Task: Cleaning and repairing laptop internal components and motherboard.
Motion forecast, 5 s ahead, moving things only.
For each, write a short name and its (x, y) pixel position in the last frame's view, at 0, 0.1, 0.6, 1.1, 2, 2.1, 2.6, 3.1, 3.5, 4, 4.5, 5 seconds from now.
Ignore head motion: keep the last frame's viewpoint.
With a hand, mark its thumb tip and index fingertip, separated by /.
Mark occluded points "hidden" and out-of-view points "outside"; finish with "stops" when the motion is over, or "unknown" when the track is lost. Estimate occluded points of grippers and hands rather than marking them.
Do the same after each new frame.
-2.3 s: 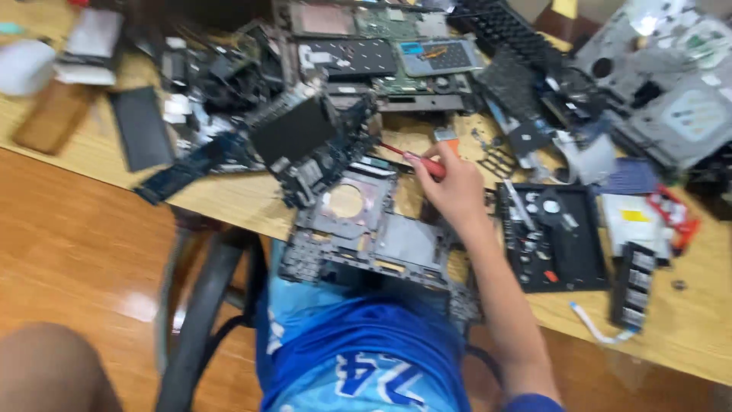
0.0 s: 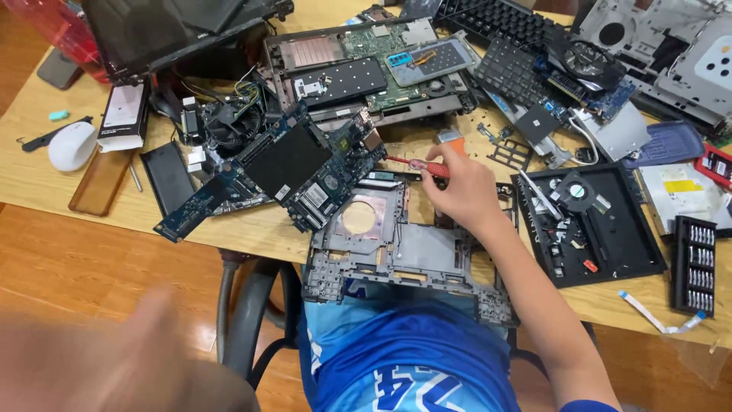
red-handled screwdriver: (421, 165) (421, 162) (413, 169) (408, 161) (408, 163) (409, 166) (409, 165) (407, 161) (409, 166) (406, 165) (410, 164) (385, 170)
left hand: (214, 204)/(72, 126) (246, 160)/(159, 100) (286, 171)/(265, 135) (284, 176)/(266, 138) (279, 176)/(264, 126) (274, 181)/(271, 130) (280, 179)/(263, 136) (285, 175)/(268, 140) (277, 161)/(268, 156) (263, 175)/(263, 138) (251, 181)/(256, 136) (252, 189)/(260, 141)
right hand: (423, 173)/(432, 159) (423, 170)/(435, 159) (418, 179)/(428, 162) (414, 171)/(424, 150) (412, 172)/(422, 154) (413, 177)/(425, 158) (414, 174)/(425, 167) (416, 169)/(428, 162) (414, 180)/(423, 166) (409, 177)/(421, 160) (421, 167)/(426, 161) (399, 174)/(403, 169)

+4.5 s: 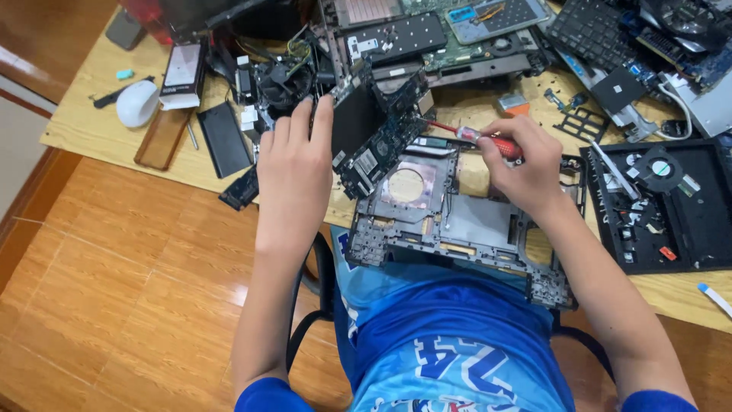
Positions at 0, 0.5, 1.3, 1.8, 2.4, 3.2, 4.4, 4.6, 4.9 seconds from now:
red-handled screwdriver: (470, 135) (444, 140) (446, 139) (447, 135) (447, 133) (446, 135) (449, 131) (448, 135) (446, 139)
blue laptop motherboard with black shield: (359, 128) (359, 135) (365, 135) (366, 134) stops
left hand: (312, 143)/(322, 97) (313, 152)/(325, 102) (319, 156)/(335, 102) (323, 160)/(341, 105) stops
right hand: (482, 138)/(488, 132) (458, 144)/(463, 139) (455, 145)/(465, 136) (454, 148)/(469, 124) (453, 146)/(466, 129) (452, 141)/(456, 128) (460, 137)/(466, 126) (453, 146)/(464, 128) (452, 147)/(461, 140)

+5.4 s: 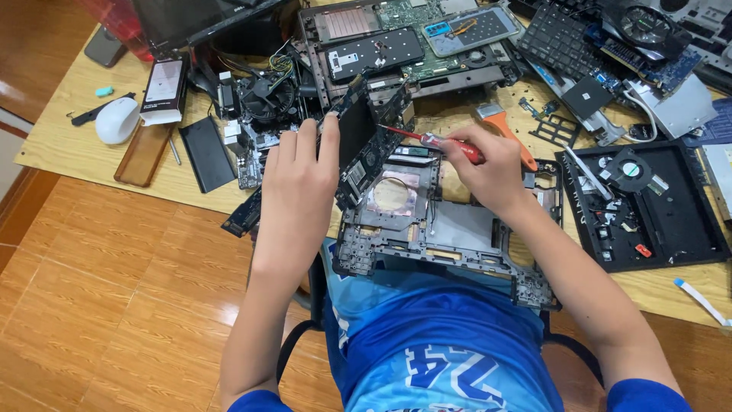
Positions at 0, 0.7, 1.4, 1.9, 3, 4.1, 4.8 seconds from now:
red-handled screwdriver: (433, 141) (434, 139) (435, 149) (434, 151) (441, 148) (433, 195) (421, 207)
blue laptop motherboard with black shield: (358, 138) (364, 141) (367, 143) (367, 146) (352, 142) (353, 148) (348, 154)
left hand: (311, 168)/(327, 111) (322, 180)/(337, 120) (326, 177)/(341, 125) (327, 179)/(342, 127) (314, 136)/(314, 113) (397, 199)/(392, 181) (392, 223)/(395, 196)
right hand: (444, 144)/(451, 140) (441, 146)/(452, 139) (437, 157)/(450, 151) (438, 163)/(452, 149) (445, 172)/(452, 143) (437, 211)/(441, 195) (429, 224)/(416, 203)

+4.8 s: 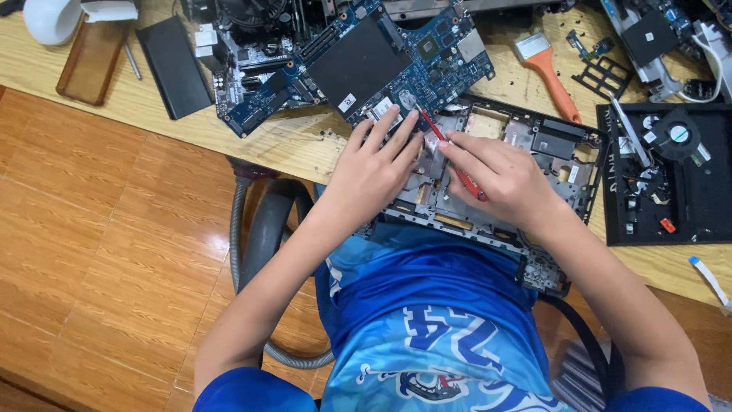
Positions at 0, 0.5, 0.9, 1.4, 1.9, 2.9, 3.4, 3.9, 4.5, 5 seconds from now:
red-handled screwdriver: (448, 149) (448, 147) (448, 147) (445, 143) (447, 146) (449, 148) (453, 151) (450, 144) (452, 147) (477, 162)
right hand: (454, 169)/(444, 144) (456, 172)/(446, 146) (455, 174)/(445, 148) (453, 171)/(442, 141) (452, 174)/(442, 144) (455, 174)/(445, 146) (458, 172)/(449, 147) (457, 171)/(446, 142) (459, 172)/(447, 146) (499, 160)/(481, 147)

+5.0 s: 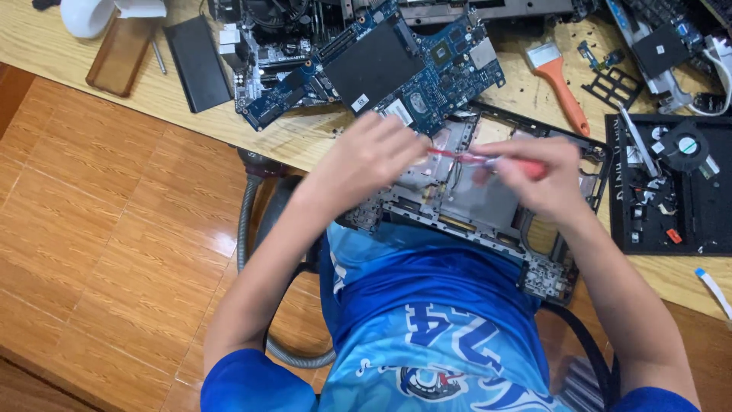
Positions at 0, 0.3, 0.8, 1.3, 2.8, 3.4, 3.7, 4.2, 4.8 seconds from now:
red-handled screwdriver: (480, 160) (525, 135) (459, 164) (457, 167) (448, 151) (446, 154) stops
left hand: (403, 151)/(411, 136) (358, 90)/(363, 84) (414, 142)/(411, 139) (413, 149)/(408, 145) (418, 171)/(415, 140) stops
right hand: (502, 158)/(485, 146) (532, 142)/(523, 119) (476, 192)/(475, 165) (474, 194)/(475, 166) (453, 173)/(449, 150) (453, 176)/(445, 152) (450, 177)/(441, 150) stops

